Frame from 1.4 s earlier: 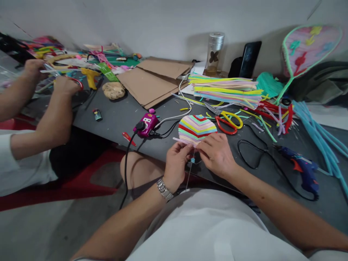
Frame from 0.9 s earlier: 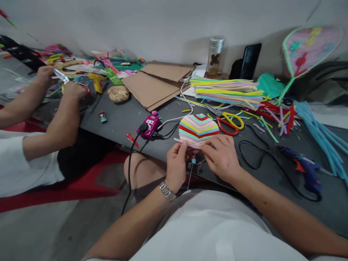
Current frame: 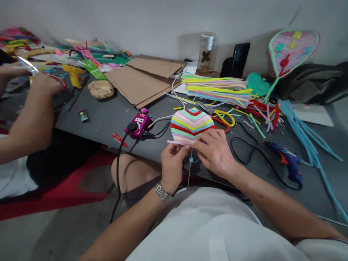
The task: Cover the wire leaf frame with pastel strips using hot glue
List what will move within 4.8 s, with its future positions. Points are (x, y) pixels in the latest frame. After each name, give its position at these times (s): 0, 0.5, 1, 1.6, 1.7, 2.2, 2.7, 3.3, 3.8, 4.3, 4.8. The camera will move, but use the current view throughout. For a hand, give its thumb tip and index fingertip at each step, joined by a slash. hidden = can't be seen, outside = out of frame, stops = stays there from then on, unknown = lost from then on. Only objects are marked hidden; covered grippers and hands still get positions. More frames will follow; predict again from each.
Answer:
striped pipe-cleaner leaf on wire frame: (192, 128) (195, 130) (193, 128) (195, 130) (195, 130) (193, 131) (195, 132) (202, 129) stops
left hand: (192, 145)/(187, 144) (191, 148)/(185, 146) (193, 148)/(187, 149) (195, 148)/(187, 151) (195, 148)/(187, 151) (192, 148)/(185, 148) (194, 150)/(186, 151) (202, 147)/(194, 146) (203, 146)/(196, 147) (200, 144)/(195, 147) (199, 145)/(196, 146)
right hand: (195, 147)/(193, 149) (192, 151)/(192, 154) (196, 146)/(193, 150) (197, 147)/(195, 150) (197, 148)/(195, 150) (216, 150)/(211, 153) (216, 147)/(220, 144) (201, 148)/(202, 148) (201, 147)/(203, 149) (200, 148)/(202, 147) (199, 152)/(200, 149)

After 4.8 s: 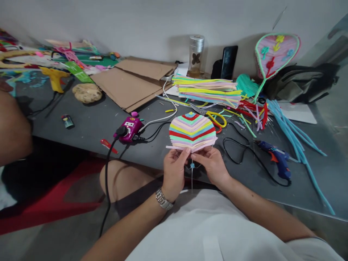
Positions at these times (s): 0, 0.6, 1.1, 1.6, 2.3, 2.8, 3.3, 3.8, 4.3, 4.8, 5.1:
left hand: (191, 148)/(188, 149) (191, 148)/(188, 149) (179, 147)/(179, 154) (181, 150)/(181, 154) (192, 149)/(191, 155) (188, 150)/(187, 153) (188, 150)/(187, 152) (182, 149)/(183, 155) (182, 151)/(181, 157) (183, 152)/(182, 156) (186, 149)/(185, 154)
right hand: (190, 156)/(192, 152) (189, 155)/(191, 152) (195, 151)/(198, 154) (196, 152)/(200, 154) (196, 152)/(199, 155) (198, 151)/(199, 154) (196, 152)/(199, 154) (199, 149)/(203, 154) (198, 151)/(202, 155) (199, 150)/(203, 156) (200, 149)/(203, 155)

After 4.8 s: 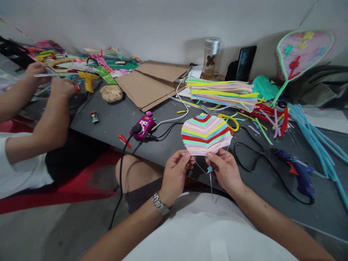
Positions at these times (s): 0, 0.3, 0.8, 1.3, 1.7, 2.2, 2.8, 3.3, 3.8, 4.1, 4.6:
striped pipe-cleaner leaf on wire frame: (206, 136) (209, 134) (215, 134) (217, 133) (219, 133) (219, 134) (218, 133) (217, 133) (217, 133) (216, 134) (212, 136)
left hand: (192, 153)/(190, 157) (195, 151)/(193, 155) (196, 145)/(189, 146) (199, 147)/(193, 142) (200, 145)/(196, 148) (200, 146)/(196, 145) (204, 150)/(202, 147) (203, 149)/(201, 145) (202, 149)/(203, 149) (203, 153)/(201, 154) (207, 153)/(205, 154)
right hand: (208, 153)/(211, 159) (209, 152)/(212, 158) (212, 152)/(213, 156) (213, 152)/(214, 157) (213, 153)/(213, 158) (213, 153)/(214, 158) (215, 152)/(215, 157) (213, 153)/(214, 158) stops

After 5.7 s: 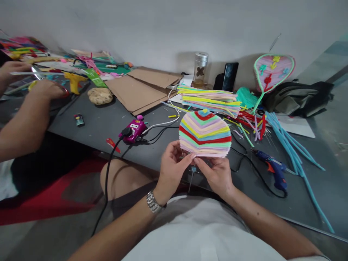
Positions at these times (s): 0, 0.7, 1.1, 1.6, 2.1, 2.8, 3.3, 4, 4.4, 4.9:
striped pipe-cleaner leaf on wire frame: (204, 136) (174, 169) (177, 173) (177, 172) (177, 171) (174, 170) (176, 170) (177, 172) stops
left hand: (195, 153)/(187, 145) (172, 151)/(175, 149) (182, 153)/(186, 153) (183, 154)/(185, 152) (185, 155)/(185, 152) (183, 152)/(184, 151) (183, 152)/(185, 151) (184, 152)/(185, 152) (187, 163)/(185, 153) (186, 162)/(185, 153)
right hand: (195, 159)/(192, 160) (191, 163)/(192, 167) (199, 168)/(190, 165) (200, 168)/(191, 167) (198, 179)/(196, 182) (188, 182)/(187, 185) (191, 186)/(191, 188) (196, 161)/(194, 165) (195, 161)/(192, 166) (193, 169)/(190, 172)

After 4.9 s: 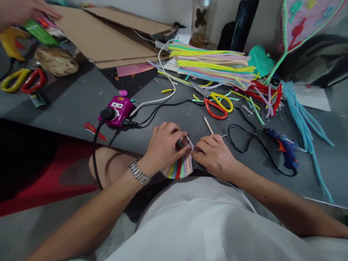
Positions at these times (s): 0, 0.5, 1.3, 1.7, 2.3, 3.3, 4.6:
blue hot glue gun: (285, 146) (285, 146) (285, 146) (285, 146) (285, 146) (285, 146) (303, 141)
right hand: (197, 154)/(194, 156) (199, 158)/(194, 159) (202, 162)/(196, 166) (204, 161)/(196, 164) (205, 150)/(196, 150) (193, 137)/(187, 137) (300, 144)/(295, 149)

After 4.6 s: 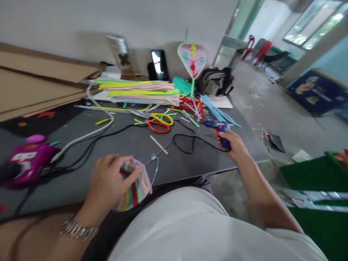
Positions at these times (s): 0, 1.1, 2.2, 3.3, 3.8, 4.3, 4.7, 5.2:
blue hot glue gun: (221, 130) (157, 165) (155, 168) stops
left hand: (139, 164)/(134, 158) (129, 155)/(132, 161) stops
right hand: (217, 132)/(219, 136) (162, 165)/(160, 163) (161, 163)/(163, 164) stops

